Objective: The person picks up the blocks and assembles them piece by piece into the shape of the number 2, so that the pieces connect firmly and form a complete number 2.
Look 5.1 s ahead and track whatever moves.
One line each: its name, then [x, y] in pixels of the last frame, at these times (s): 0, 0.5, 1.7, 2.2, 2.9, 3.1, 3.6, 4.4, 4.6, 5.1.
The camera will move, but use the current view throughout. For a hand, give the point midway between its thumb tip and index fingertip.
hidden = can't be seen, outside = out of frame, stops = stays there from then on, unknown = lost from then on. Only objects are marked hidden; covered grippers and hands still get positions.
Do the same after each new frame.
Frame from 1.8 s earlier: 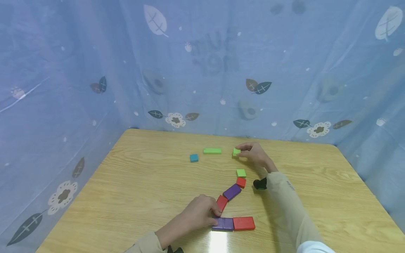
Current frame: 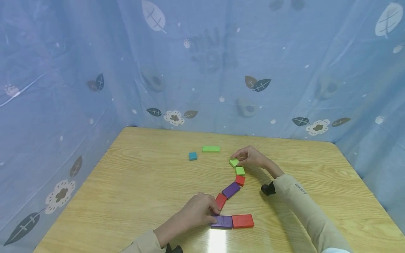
long light green block: [211, 149] [211, 149] [211, 149] [211, 149] [214, 145] [216, 143] [220, 148] [219, 159] [218, 161] [218, 163]
right hand: [236, 163] [235, 164] [234, 150] [220, 145] [219, 147] [222, 146] [226, 150] [224, 160] [224, 163] [224, 164]

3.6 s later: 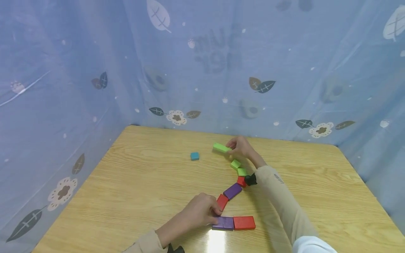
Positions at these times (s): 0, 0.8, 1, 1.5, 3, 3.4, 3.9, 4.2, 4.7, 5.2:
long light green block: [222, 148] [221, 160] [221, 162] stops
left hand: [221, 222] [221, 222] [221, 222] [221, 222] [222, 222] [222, 221] [222, 221] [223, 219] [208, 159] [191, 149]
right hand: [228, 151] [226, 161] [226, 163] [226, 165] [253, 179] [255, 214] [251, 225] stops

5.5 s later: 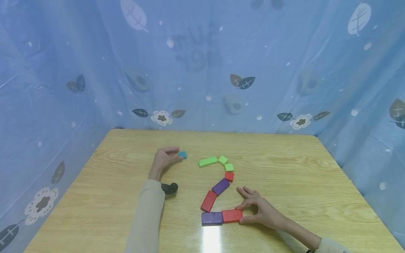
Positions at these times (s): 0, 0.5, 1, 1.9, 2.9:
small blue square block: [182, 155] [180, 152] [185, 155] [193, 167] hidden
left hand: [181, 154] [180, 155] [184, 158] [194, 171] unknown

